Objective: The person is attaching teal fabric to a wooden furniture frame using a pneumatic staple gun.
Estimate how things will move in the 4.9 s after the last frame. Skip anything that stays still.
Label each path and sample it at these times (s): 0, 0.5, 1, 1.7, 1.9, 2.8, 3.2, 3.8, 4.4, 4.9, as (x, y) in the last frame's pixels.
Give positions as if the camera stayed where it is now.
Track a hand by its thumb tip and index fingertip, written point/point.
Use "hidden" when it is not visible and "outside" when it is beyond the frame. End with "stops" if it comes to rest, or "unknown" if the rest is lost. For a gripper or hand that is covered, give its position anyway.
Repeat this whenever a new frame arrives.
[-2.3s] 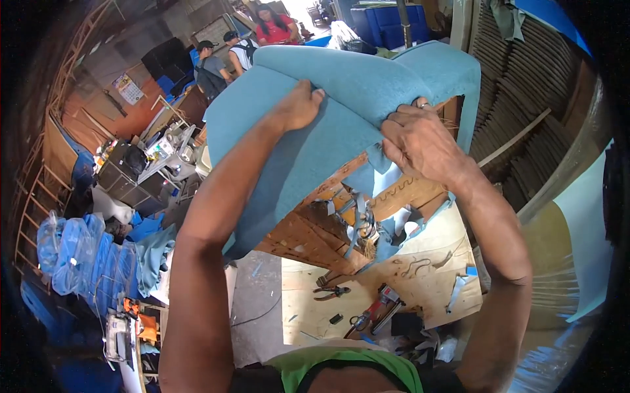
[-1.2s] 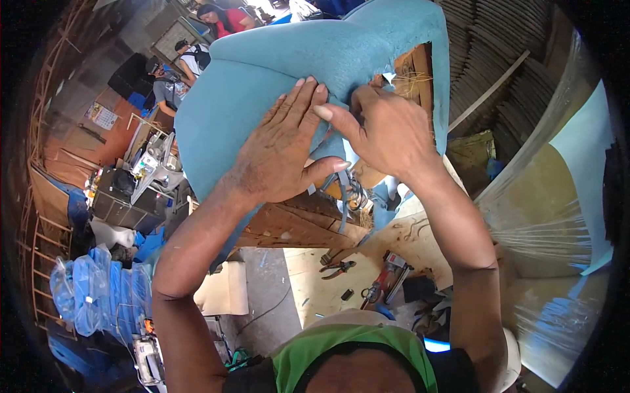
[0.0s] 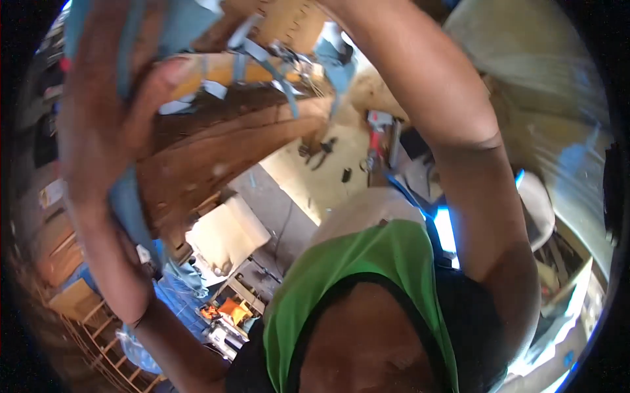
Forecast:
grey and red pneumatic staple gun: (379, 130) (382, 137) (386, 117) outside stops
teal upholstery fabric: (162, 29) (75, 73) (51, 98) (54, 116) (55, 121) (54, 105) (56, 106) (49, 123) (60, 116) (60, 141)
left hand: (173, 54)/outside (192, 80)/outside (182, 75)/outside unknown
right hand: outside (377, 137)/(381, 131) (374, 128)/(378, 130) (284, 69)/(297, 20) (270, 58)/(288, 21) (267, 32)/outside (263, 15)/outside (249, 19)/(261, 1) (239, 26)/(254, 6) (247, 43)/(254, 11)

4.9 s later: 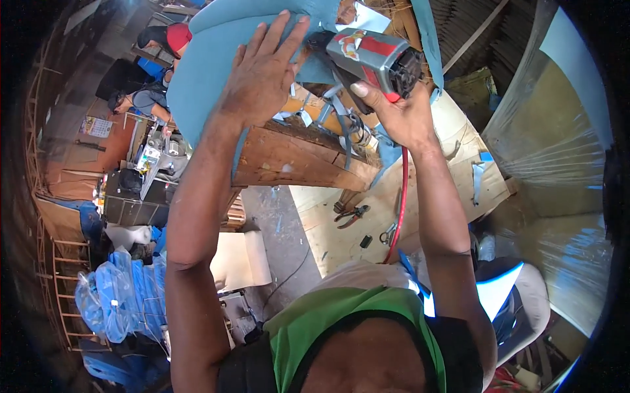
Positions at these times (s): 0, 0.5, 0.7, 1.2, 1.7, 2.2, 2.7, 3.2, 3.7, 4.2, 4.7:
teal upholstery fabric: (209, 67) (212, 67) (217, 67) (214, 66) (203, 67) (206, 78) (232, 108) (199, 88) (200, 92) (193, 97) (205, 84)
left hand: (293, 63)/(300, 22) (294, 66)/(312, 21) (300, 74)/(314, 20) (313, 89)/(311, 16) (271, 28)/(269, 14) (277, 80)/(275, 33) (263, 66)/(269, 29) (265, 94)/(259, 49) (263, 100)/(263, 47) (255, 117)/(248, 68) (229, 93)/(241, 68)
right hand: (356, 87)/(361, 73) (347, 94)/(355, 80) (346, 96)/(356, 82) (335, 103)/(346, 93) (333, 104)/(344, 95) (333, 113)/(342, 95) (320, 120)/(337, 112) (326, 128)/(335, 111) (310, 137)/(327, 118) (319, 146)/(328, 128) (301, 149)/(317, 131)

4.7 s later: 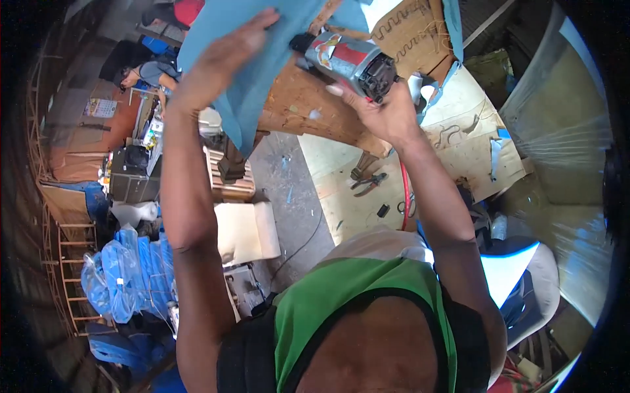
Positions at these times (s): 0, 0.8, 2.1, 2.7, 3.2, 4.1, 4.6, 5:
teal upholstery fabric: (226, 25) (207, 53) (196, 79) (194, 76) (191, 86) (188, 95) (200, 93) (203, 96)
left hand: (254, 32)/(266, 12) (276, 73)/(271, 25) (259, 101)/(252, 59) (260, 118)/(252, 67) (263, 125)/(251, 62) (256, 106)/(256, 98) (255, 125)/(253, 121) (257, 127)/(248, 125)
right hand: (331, 93)/(346, 80) (324, 110)/(338, 90) (327, 140)/(339, 103) (329, 157)/(331, 124) (316, 161)/(325, 136) (336, 224)/(356, 217) (352, 205)/(310, 153) (337, 202)/(291, 151)

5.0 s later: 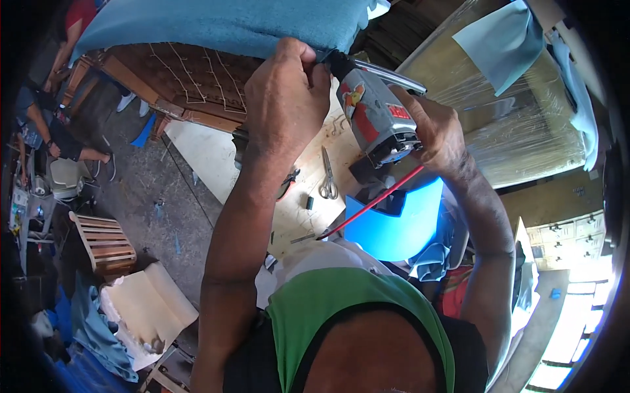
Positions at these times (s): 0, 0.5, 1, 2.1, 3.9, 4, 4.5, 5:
teal upholstery fabric: (226, 20) (208, 45) hidden (208, 18) outside (233, 0) stops
left hand: (320, 67)/(308, 63) (323, 66)/(314, 61) (328, 54)/(319, 47) (324, 66)/(315, 60) (309, 75)/(298, 65) (314, 81)/(304, 68) (307, 78)/(299, 62) (315, 76)/(307, 60)
right hand: (397, 135)/(389, 83) (465, 95)/(461, 94) (397, 217)/(386, 230) (433, 113)/(417, 80) (387, 117)/(379, 89) (389, 124)/(382, 96) (390, 138)/(386, 108) (387, 114)/(381, 88)

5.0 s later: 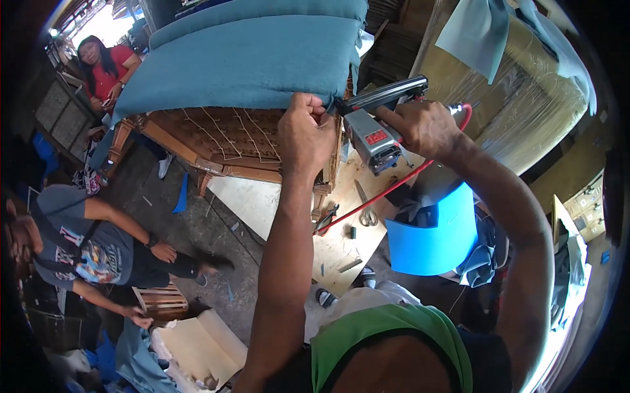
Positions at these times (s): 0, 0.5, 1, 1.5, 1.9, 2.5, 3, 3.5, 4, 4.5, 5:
teal upholstery fabric: (246, 64) (246, 41) (246, 41) (243, 53) (250, 46) (232, 57) (234, 61) (227, 61) stops
left hand: (327, 114)/(318, 103) (262, 73)/(256, 72) (324, 15)/outside (317, 50)/(303, 34) (317, 73)/(303, 40) (313, 99)/(311, 39) (344, 103)/(322, 46) (183, 225)/(185, 220) (170, 262)/(174, 255) (112, 165)/(111, 158) (116, 127)/(114, 115)
right hand: (391, 130)/(380, 110) (395, 176)/(387, 148) (374, 239)/(374, 227) (374, 215)/(376, 214) (402, 128)/(393, 135) (364, 113)/(354, 95) (372, 125)/(373, 129) (427, 222)/(424, 227) (339, 239)/(344, 219) (301, 243)/(310, 241) (223, 189)/(233, 181)

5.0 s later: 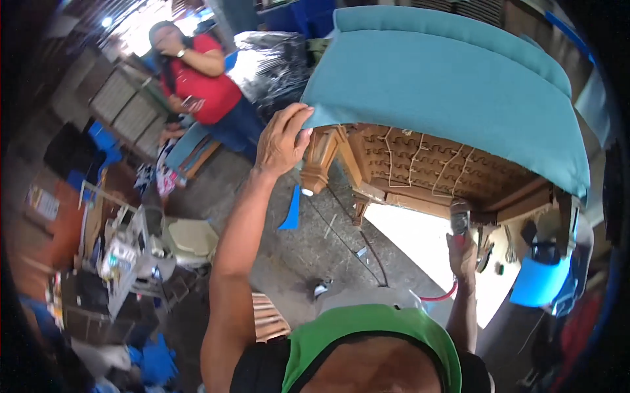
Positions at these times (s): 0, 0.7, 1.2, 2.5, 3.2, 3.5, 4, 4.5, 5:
teal upholstery fabric: (448, 93) (460, 92) (447, 95) (445, 108) (447, 99) (445, 103) (448, 107) (446, 93) (444, 101)
left hand: (305, 129)/(309, 110) (336, 107)/(341, 94) (337, 114)/(337, 108) (336, 137)/(341, 126) (325, 129)/(333, 111) (325, 128)/(335, 125) (327, 137)/(334, 127) (324, 137)/(328, 122) (327, 124)/(329, 120)
right hand: (450, 236)/(458, 227) (444, 282)/(458, 258) (363, 230)/(400, 204) (339, 160)/(355, 157) (329, 163)/(351, 174) (332, 159)/(351, 161) (334, 153)/(348, 159) (370, 157)/(375, 168) (290, 161)/(311, 171)

